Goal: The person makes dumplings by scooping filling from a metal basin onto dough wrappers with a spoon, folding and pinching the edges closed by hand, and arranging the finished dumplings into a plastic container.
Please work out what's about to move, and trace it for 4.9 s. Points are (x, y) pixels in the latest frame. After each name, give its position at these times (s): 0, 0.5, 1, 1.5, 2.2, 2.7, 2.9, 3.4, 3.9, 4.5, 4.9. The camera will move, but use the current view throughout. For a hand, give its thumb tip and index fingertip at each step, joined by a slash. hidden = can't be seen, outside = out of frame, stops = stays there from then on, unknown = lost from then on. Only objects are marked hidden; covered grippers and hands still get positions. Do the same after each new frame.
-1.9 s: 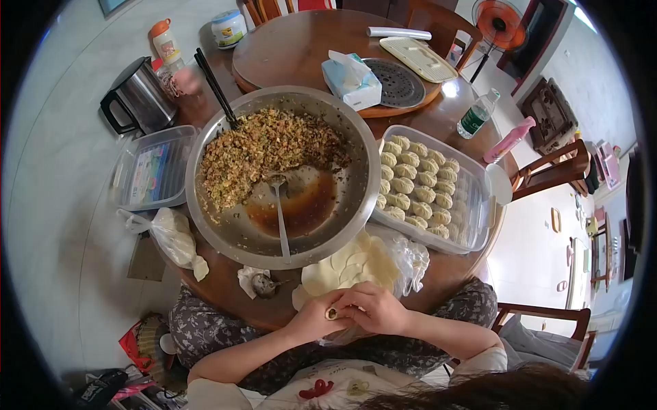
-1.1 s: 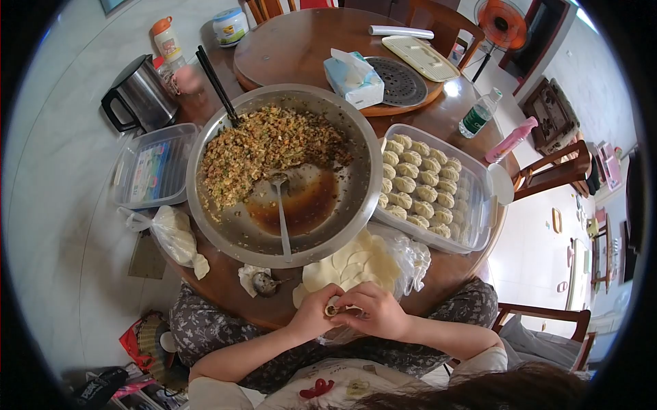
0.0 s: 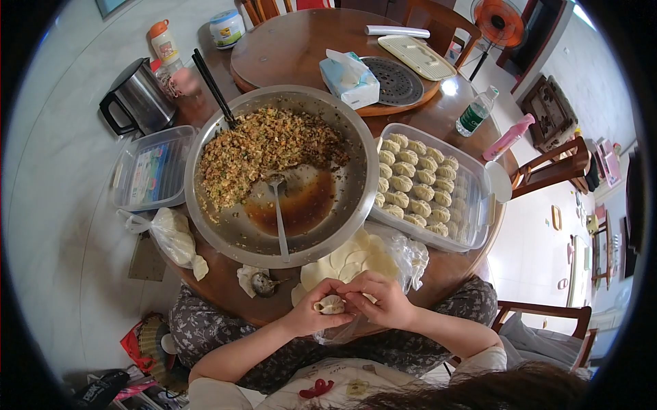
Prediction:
pleated dumpling: (330, 304) (328, 290) (327, 298) (327, 300) (326, 298) (331, 299) (332, 298) (330, 300) (337, 291) stops
left hand: (349, 317)/(348, 294) (347, 303)/(343, 281) (346, 310)/(345, 287) (341, 314)/(344, 282) (293, 283)/(341, 275) (290, 275)/(341, 273) (292, 276)/(341, 274) (296, 279)/(341, 276) (310, 285)/(347, 277) (330, 287)/(347, 278) (329, 286)/(343, 276)
right hand: (353, 297)/(344, 291) (362, 279)/(357, 270) (346, 299)/(338, 280) (342, 306)/(335, 285) (343, 307)/(336, 285) (338, 311)/(333, 287) (337, 312)/(334, 286) (339, 305)/(336, 294) (345, 295)/(345, 287) (348, 287)/(347, 283) (349, 287)/(348, 284)

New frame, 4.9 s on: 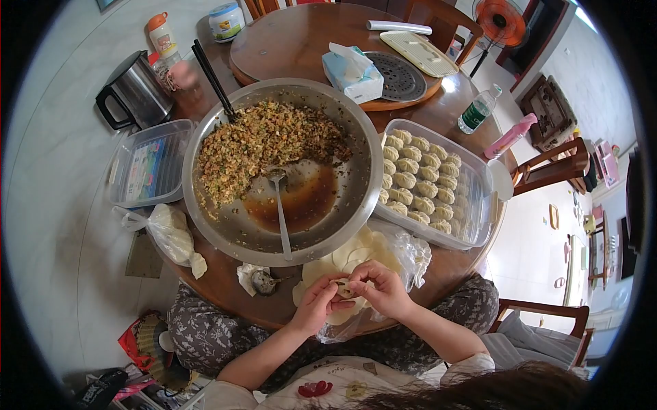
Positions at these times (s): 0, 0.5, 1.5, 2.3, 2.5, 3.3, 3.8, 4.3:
pleated dumpling: (345, 289) (346, 284) (341, 282) (343, 283) (343, 283) (327, 304) stops
left hand: (332, 284)/(346, 274) (339, 290)/(347, 270) (326, 285)/(346, 269) (315, 285)/(343, 271) (316, 286)/(344, 271) (313, 275)/(350, 272) stops
right hand: (352, 285)/(352, 282) (354, 284)/(356, 278) (356, 287)/(353, 281) (350, 295)/(350, 273) (352, 293)/(351, 273) (339, 313)/(334, 294) (339, 306)/(336, 298) (335, 313)/(337, 300)

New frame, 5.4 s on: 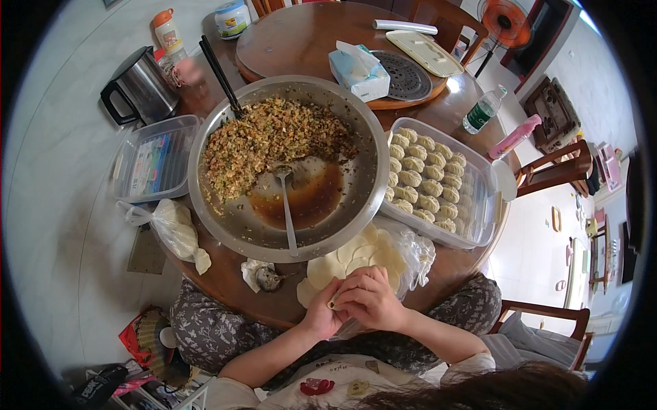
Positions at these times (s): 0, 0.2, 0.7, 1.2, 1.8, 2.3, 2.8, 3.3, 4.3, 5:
pleated dumpling: (333, 303) (334, 305) (336, 307) (337, 300) (338, 300) (338, 301) (348, 297) (358, 294) (353, 293) (473, 183)
left hand: (330, 279)/(351, 281) (334, 279)/(356, 280) (333, 280)/(355, 283) (323, 276)/(355, 276) (332, 279)/(355, 280) (324, 274)/(355, 276) (325, 282)/(346, 270) (344, 302)/(346, 294) (340, 298)/(340, 293) (332, 288)/(340, 279)
right hand: (345, 307)/(340, 299) (347, 310)/(338, 301) (349, 307)/(342, 301) (341, 309)/(342, 298) (345, 309)/(342, 302) (345, 317)/(341, 290) (356, 305)/(351, 286) (359, 304)/(356, 285) (360, 307)/(352, 285) (474, 195)/(478, 177)

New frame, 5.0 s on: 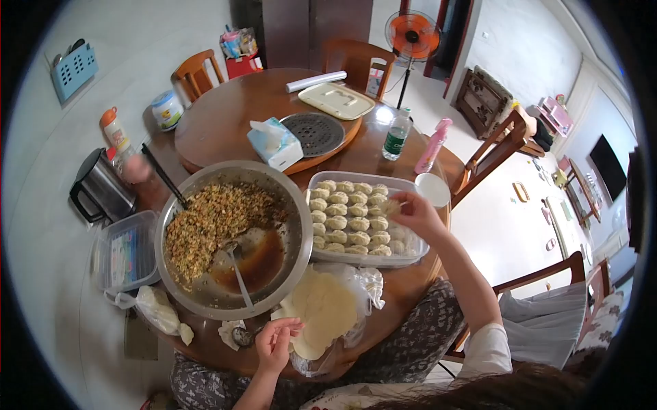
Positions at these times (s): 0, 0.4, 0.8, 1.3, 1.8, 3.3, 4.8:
pleated dumpling: (390, 207) (401, 240) (400, 246) (399, 246) stops
left hand: (287, 328)/(292, 320) (290, 323)/(295, 319) (288, 323)/(296, 320) (292, 324)/(297, 319) (297, 324)/(301, 320) (381, 299)/(378, 297) (312, 337)/(307, 327)
right hand: (391, 218)/(391, 201) (405, 247)/(401, 232) (406, 254)/(400, 238) (407, 253)/(399, 239) (408, 256)/(401, 244) (387, 296)/(383, 288) (344, 271)/(344, 265)

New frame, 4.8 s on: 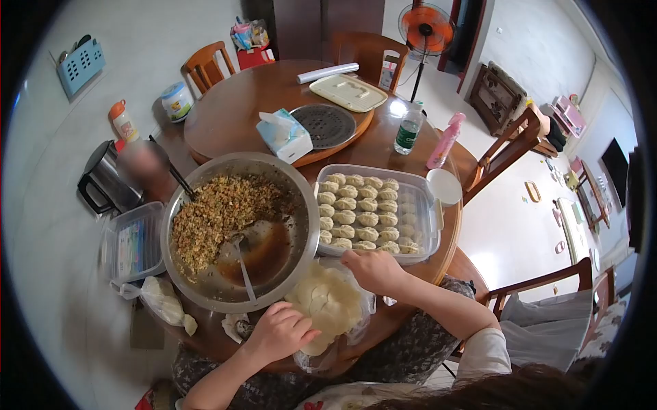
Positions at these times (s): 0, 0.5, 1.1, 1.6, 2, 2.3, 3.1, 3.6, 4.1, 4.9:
metal spoon: (242, 265) (242, 265) (242, 265) (242, 265) (242, 265) (242, 265) (242, 265) (242, 265) (242, 265) (238, 214)
round dough wrapper: hidden hidden hidden (312, 321) (313, 322) (318, 333) (318, 339) (314, 332) (302, 326) (337, 246)
left hand: (313, 333)/(309, 324) (309, 335)/(301, 334) (314, 332)/(310, 327) (319, 328)/(311, 304) (312, 327)/(312, 320) (315, 330)/(314, 323) (319, 338)/(325, 333) (314, 325)/(319, 322) (290, 311)/(291, 305) (240, 222)/(240, 221)
right hand: (350, 267)/(350, 261) (337, 289)/(331, 279) (328, 275)/(323, 265) (330, 323)/(321, 311) (326, 324)/(318, 309) (325, 326)/(321, 319) (362, 281)/(356, 276) (346, 293)/(344, 275) (312, 318)/(294, 319) (350, 238)/(335, 237)

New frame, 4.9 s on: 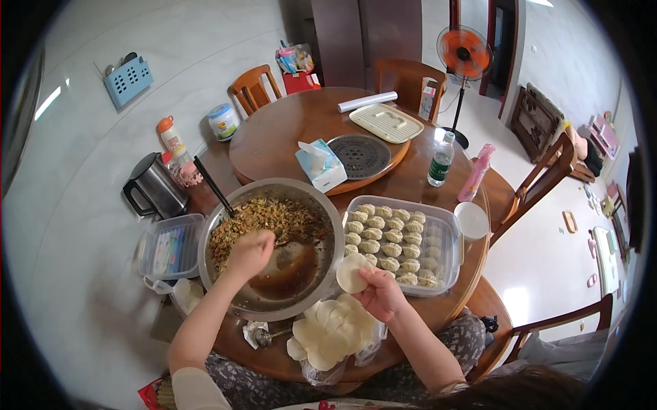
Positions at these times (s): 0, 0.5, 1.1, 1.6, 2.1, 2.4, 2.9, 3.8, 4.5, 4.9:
metal spoon: (270, 235) (272, 206) (286, 217) (279, 216) (279, 225) (299, 264) (343, 295) (321, 277) (324, 295) (351, 301)
left hand: (270, 242)/(270, 241) (287, 209)/(286, 210) (302, 216)/(302, 220) (284, 212)/(287, 215) (274, 219)/(278, 221) (301, 264)/(307, 262) (331, 313)/(340, 310) (311, 273)/(318, 274) (328, 299)/(330, 291) (346, 314)/(354, 306)
right hand: (365, 267)/(353, 264) (366, 267)/(353, 268) (366, 268)/(353, 266) (366, 269)/(353, 266) (372, 266)/(359, 264) (374, 267)/(361, 264) (380, 266)/(368, 265) (378, 268)/(363, 266) (379, 266)/(364, 264) (382, 268)/(369, 264)

